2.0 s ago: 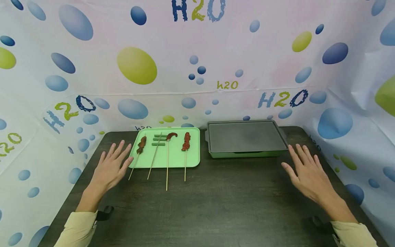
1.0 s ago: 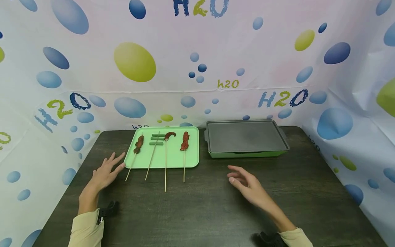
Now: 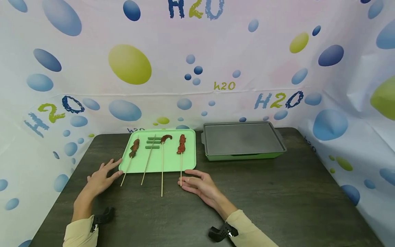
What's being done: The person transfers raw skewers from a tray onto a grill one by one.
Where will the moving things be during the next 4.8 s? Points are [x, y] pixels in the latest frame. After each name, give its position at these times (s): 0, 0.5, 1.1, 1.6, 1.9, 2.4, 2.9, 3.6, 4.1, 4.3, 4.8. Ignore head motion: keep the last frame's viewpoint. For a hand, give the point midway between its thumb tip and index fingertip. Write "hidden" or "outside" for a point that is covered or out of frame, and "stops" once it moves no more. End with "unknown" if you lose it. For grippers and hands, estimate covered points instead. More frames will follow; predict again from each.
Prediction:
red meat skewer: [181, 151] [182, 151] [195, 142] [211, 140] [215, 141] stops
right hand: [184, 176] [183, 178] [198, 176] [216, 172] [220, 171] [224, 164] [220, 174] [185, 183] [163, 184] [161, 183] [164, 186]

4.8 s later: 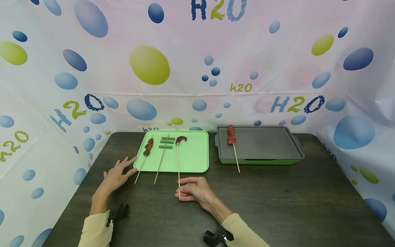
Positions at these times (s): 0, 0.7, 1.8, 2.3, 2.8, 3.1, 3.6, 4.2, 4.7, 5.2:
curled octopus tentacle skewer: [178, 160] [205, 148] [245, 144] [250, 150] stops
right hand: [177, 186] [208, 183] [250, 175] [257, 179] [259, 174] [261, 161] [215, 176] [170, 173] [157, 169] [167, 174]

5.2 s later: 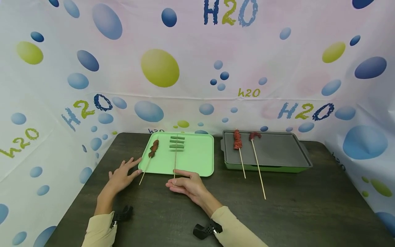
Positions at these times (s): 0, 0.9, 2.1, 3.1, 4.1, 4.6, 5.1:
green vegetable skewer: [177, 150] [204, 142] [264, 134] [275, 147] stops
right hand: [172, 176] [204, 179] [270, 173] [285, 178] [215, 190] [175, 179] [151, 171]

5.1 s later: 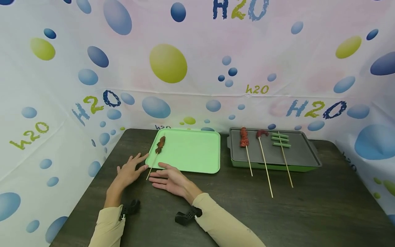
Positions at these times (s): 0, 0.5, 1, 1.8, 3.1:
brown meat skewer: [159, 150] [160, 150] [170, 150] [207, 145] hidden
right hand: [157, 167] [156, 168] [168, 174] [210, 175] unknown

